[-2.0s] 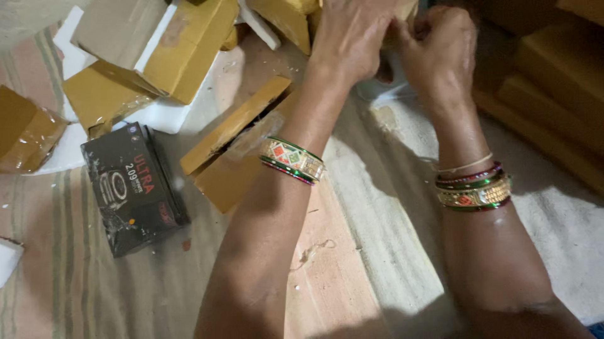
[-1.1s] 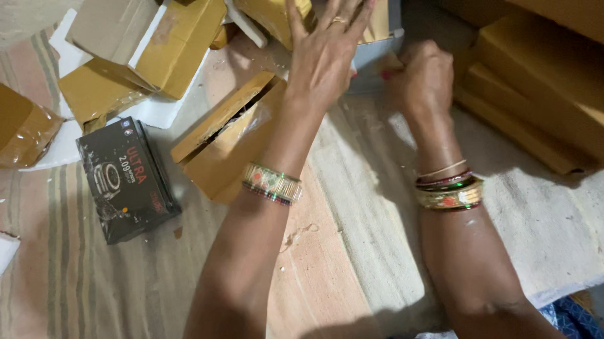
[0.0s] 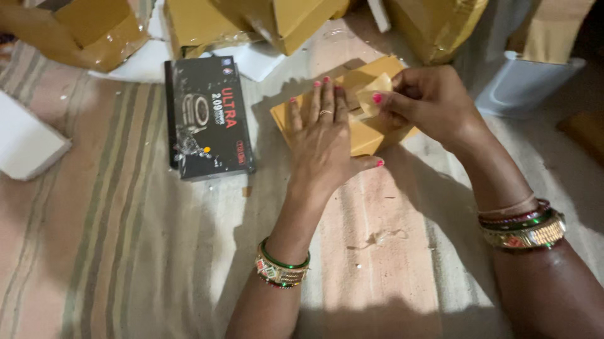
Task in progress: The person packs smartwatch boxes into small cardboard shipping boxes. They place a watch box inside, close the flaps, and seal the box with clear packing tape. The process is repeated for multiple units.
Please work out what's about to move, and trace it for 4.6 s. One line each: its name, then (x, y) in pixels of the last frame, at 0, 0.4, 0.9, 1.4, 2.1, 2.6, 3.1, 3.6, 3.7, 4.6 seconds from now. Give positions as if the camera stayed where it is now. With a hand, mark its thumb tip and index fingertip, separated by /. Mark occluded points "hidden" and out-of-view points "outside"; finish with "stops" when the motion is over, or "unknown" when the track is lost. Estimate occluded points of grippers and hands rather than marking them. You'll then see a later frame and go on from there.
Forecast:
small brown cardboard box with taped seam: (347, 111) (343, 109) (347, 107) (352, 107) (361, 111) (349, 114) (357, 105) (366, 121) (361, 121) (351, 121)
short strip of brown tape: (373, 94) (356, 100) (362, 101) hidden hidden (354, 102) (361, 100) hidden hidden hidden
left hand: (379, 167)/(334, 85) (369, 163)/(318, 75) (376, 159)/(305, 68) (366, 173)/(315, 80) (353, 118)/(295, 69) (326, 114)/(266, 94) (314, 114)/(286, 101) (333, 165)/(309, 102) (339, 150)/(313, 114) (323, 148)/(301, 137)
right hand: (380, 96)/(384, 102) (351, 100)/(375, 85) (402, 80)/(413, 64) (352, 114)/(370, 71) (327, 155)/(325, 97) (384, 87)/(413, 52) (418, 77)/(414, 63) (432, 74)/(430, 67) (418, 82)/(422, 69) (399, 87)/(413, 61)

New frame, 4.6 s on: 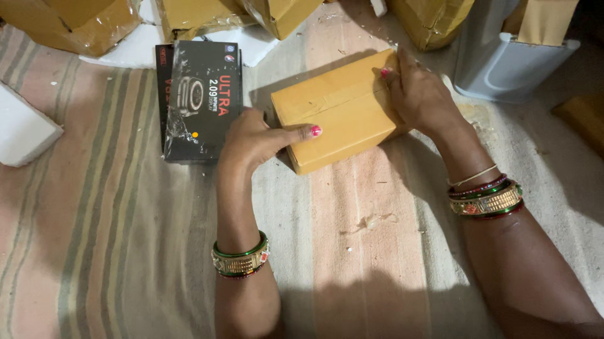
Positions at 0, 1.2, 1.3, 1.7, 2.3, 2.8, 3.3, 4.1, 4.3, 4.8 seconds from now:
small brown cardboard box with taped seam: (342, 109) (342, 116) (346, 114) (342, 116) (342, 70) outside hidden hidden hidden hidden
short strip of brown tape: hidden (336, 106) (334, 103) (340, 105) (344, 49) hidden hidden hidden hidden hidden
left hand: (313, 135)/(291, 125) (307, 127)/(300, 107) (304, 125)/(287, 95) (291, 127)/(286, 116) (272, 88)/(262, 59) outside unknown
right hand: (390, 74)/(404, 48) (361, 113)/(359, 95) (341, 123)/(337, 109) (387, 102)/(393, 83) (475, 11)/(444, 30) (423, 56)/(425, 43) (416, 83)/(418, 62) (409, 85)/(416, 68) (404, 86)/(410, 68) (405, 98)/(408, 82)

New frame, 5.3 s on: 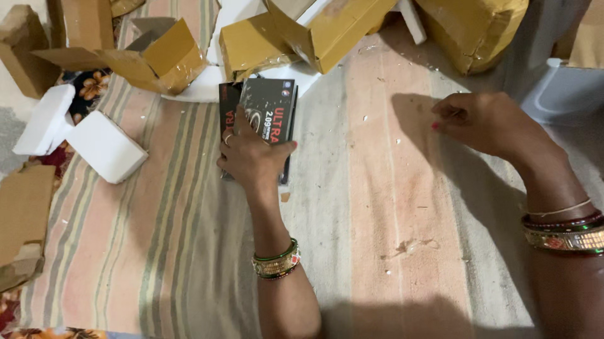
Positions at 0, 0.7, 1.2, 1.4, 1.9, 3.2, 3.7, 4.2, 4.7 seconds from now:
black ULTRA smartwatch box: (264, 127) (376, 114) (375, 128) (380, 117) (355, 134) (337, 140) (358, 134) (370, 121) (386, 142)
left hand: (292, 145)/(233, 108) (363, 115)/(350, 102) (331, 122)/(337, 77) (353, 103)/(324, 89) (329, 111)/(337, 95) (298, 111)/(313, 97) (317, 108)/(312, 96) (306, 107)/(313, 98) (349, 109)/(343, 101)
right hand: (438, 126)/(442, 110) (390, 130)/(388, 96) (374, 153)/(375, 129) (397, 135)/(391, 125) (349, 157)/(375, 96) (349, 188)/(337, 124) (360, 156)/(376, 96) (382, 150)/(377, 91) (393, 130)/(405, 85)

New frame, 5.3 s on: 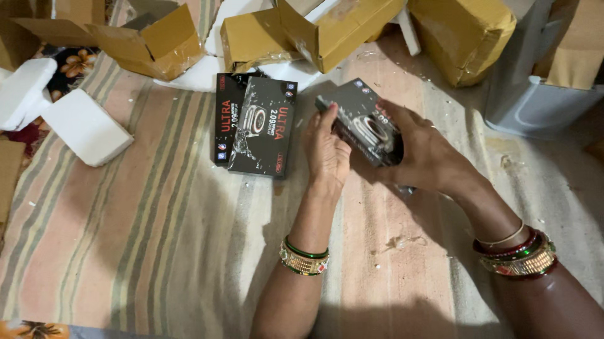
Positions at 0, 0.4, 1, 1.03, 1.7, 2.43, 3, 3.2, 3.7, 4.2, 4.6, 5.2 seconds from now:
black ULTRA smartwatch box: (368, 132) (403, 139) (391, 126) (391, 126) (391, 126) (391, 126) (391, 126) (391, 126) (438, 143) (512, 135) (522, 102) (467, 91)
small brown cardboard box with white lining: (45, 17) (45, 17) (45, 17) (45, 17) outside (124, 7) (425, 49) (417, 101) (388, 117) (383, 131) (390, 140) (382, 151)
left hand: (332, 109)/(330, 104) (307, 109)/(309, 99) (178, 112)/(186, 102) (169, 109)/(175, 99) (111, 30)/(91, 27) outside (353, 129)/(329, 103) (340, 160)/(327, 145) (397, 162)/(375, 130) (380, 167)/(364, 146) (381, 163)/(379, 150) (374, 166)/(361, 123)
right hand: (373, 179)/(386, 100) (391, 165)/(419, 88) (268, 228)/(250, 213) (254, 230)/(237, 213) (261, 277)/(227, 239) (262, 246)/(239, 215) (470, 193)/(471, 196) (487, 131)/(486, 122) (428, 150)/(434, 128) (507, 132)/(518, 130) (540, 111)/(544, 105) (445, 141)/(436, 116)

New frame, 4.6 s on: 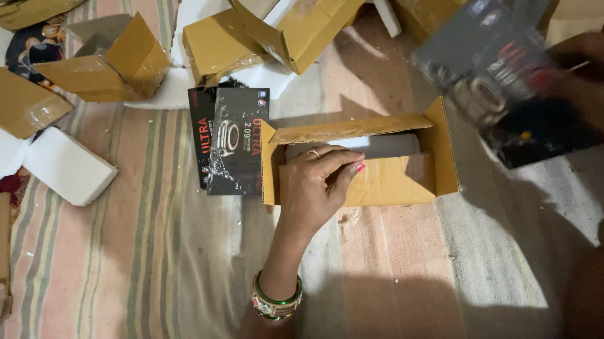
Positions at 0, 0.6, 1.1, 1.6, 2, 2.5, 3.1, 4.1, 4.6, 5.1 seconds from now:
black ULTRA smartwatch box: (505, 85) (434, 109) (357, 157) (355, 162) (354, 168) (350, 167) (349, 171) (349, 177) (343, 176) (344, 174)
small brown cardboard box with white lining: (357, 160) (346, 184) (350, 174) (354, 166) (352, 164) (351, 162) (349, 167) (348, 172) stops
left hand: (360, 165)/(357, 152) (351, 174)/(330, 129) (341, 210)/(305, 124) (334, 200)/(285, 121) (301, 157)/(284, 127) (297, 160)/(282, 129) (310, 179)/(294, 138) (312, 198)/(299, 146) (317, 207)/(299, 148) (314, 197)/(303, 158)
right hand: (526, 85)/(530, 75) (424, 141)/(411, 113) (406, 134)/(381, 109) (400, 140)/(373, 121) (394, 141)/(376, 126) (396, 188)/(384, 125) (401, 145)/(378, 125) (388, 147)/(386, 128) (428, 199)/(403, 141) (411, 190)/(402, 166)

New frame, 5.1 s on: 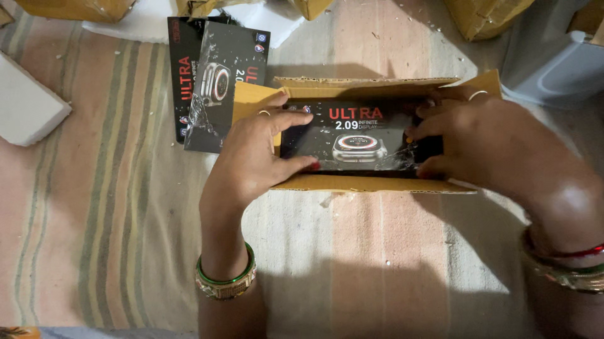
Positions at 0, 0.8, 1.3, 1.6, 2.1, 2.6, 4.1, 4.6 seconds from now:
black ULTRA smartwatch box: (361, 137) (361, 136) (380, 131) (380, 131) (380, 131) (380, 131) hidden hidden
small brown cardboard box with white lining: (363, 136) (366, 121) (383, 126) (375, 125) (378, 126) (368, 123) (393, 116) (402, 105)
left hand: (313, 163)/(307, 116) (286, 97)/(279, 78) (323, 166)/(333, 133) (319, 161)/(332, 141) (324, 168)/(316, 68) (321, 131)/(331, 87) (436, 108)/(439, 97) (442, 101)/(454, 90)
right hand: (422, 170)/(416, 142) (405, 163)/(413, 50) (495, 75)/(498, 70) (488, 108)/(491, 105) (485, 130)/(479, 81) (454, 129)/(434, 119) (448, 118)/(441, 95) (470, 104)/(459, 87)

